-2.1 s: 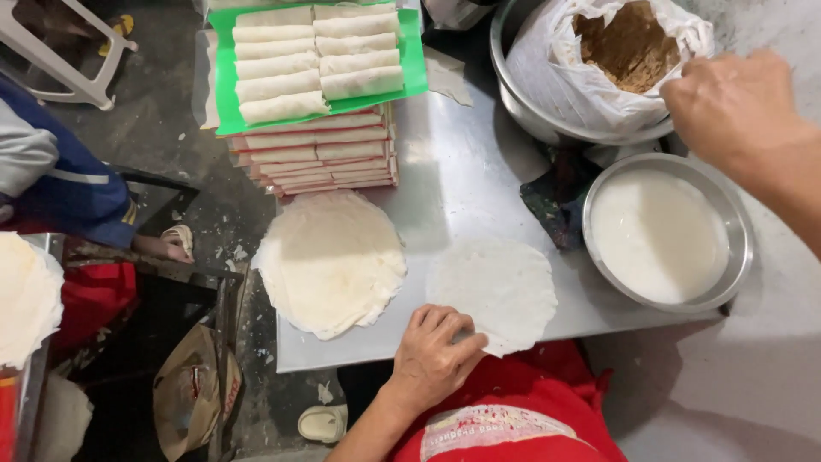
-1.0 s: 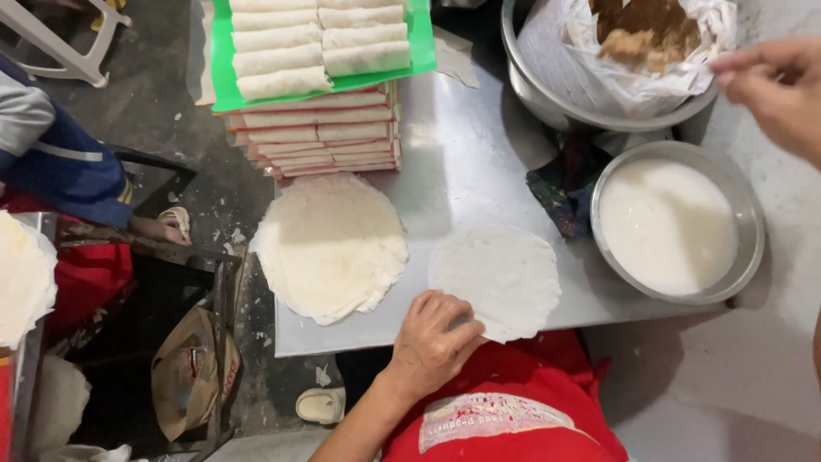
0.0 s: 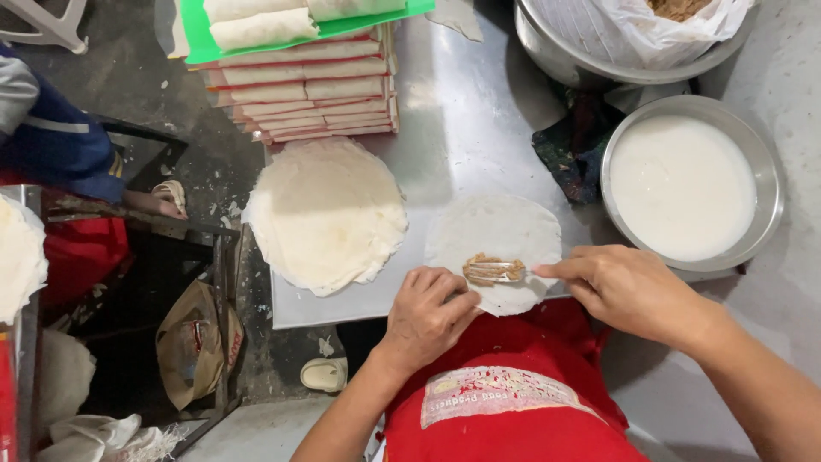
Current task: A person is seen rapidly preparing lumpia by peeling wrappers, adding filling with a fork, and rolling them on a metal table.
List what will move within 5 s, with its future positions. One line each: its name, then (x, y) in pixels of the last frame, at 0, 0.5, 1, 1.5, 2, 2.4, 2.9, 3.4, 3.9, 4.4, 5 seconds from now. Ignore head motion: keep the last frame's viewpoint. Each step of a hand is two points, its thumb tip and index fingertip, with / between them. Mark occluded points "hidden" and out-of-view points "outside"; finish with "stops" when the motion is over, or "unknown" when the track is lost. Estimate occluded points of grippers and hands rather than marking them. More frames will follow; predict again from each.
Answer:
metal fork: (529, 271) (554, 261) (533, 275) (705, 119) (733, 29) stops
thin white lumpia wrapper: (494, 253) (495, 252) (494, 253) (494, 255) (507, 235) (493, 235) (496, 247) (488, 244) (490, 240) (485, 236) (482, 232)
left hand: (483, 303)/(474, 299) (481, 300)/(472, 302) (482, 298)/(472, 300) (478, 302)/(468, 303) (487, 237)/(473, 239) (469, 216)/(480, 209) (473, 256)/(477, 247) (483, 267)/(471, 270) (495, 266)/(494, 258) (478, 261)/(494, 261) (468, 259)/(485, 251)
right hand: (568, 284)/(534, 269) (597, 276)/(558, 257) (580, 292)/(545, 271) (737, 152)/(710, 131) (582, 175)/(557, 180) (485, 263)/(482, 260) (500, 277)/(477, 272) (494, 276)/(489, 270) (501, 260)/(500, 266) (510, 260)/(496, 255) (503, 256)/(478, 259)

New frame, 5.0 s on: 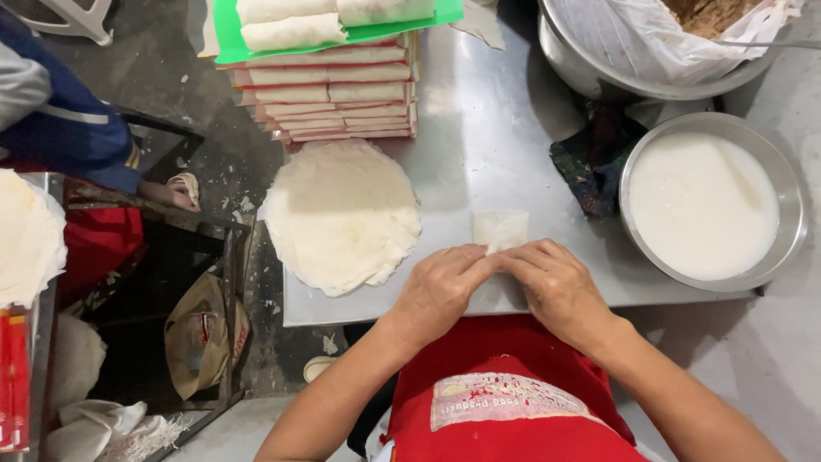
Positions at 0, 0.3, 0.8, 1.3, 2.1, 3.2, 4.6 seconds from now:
thin white lumpia wrapper: (499, 239) (505, 239) (501, 237) (497, 239) (499, 238) (498, 227) outside
left hand: (484, 266)/(502, 258) (492, 271)/(501, 265) (476, 267)/(497, 261) (489, 277)/(508, 265) (490, 255)/(481, 264) (481, 233)/(481, 231) (348, 6)/outside
right hand: (519, 264)/(493, 265) (519, 269)/(508, 265) (664, 229)/(612, 197) (516, 241)/(476, 237) (508, 264)/(500, 257) (513, 238)/(509, 230) outside

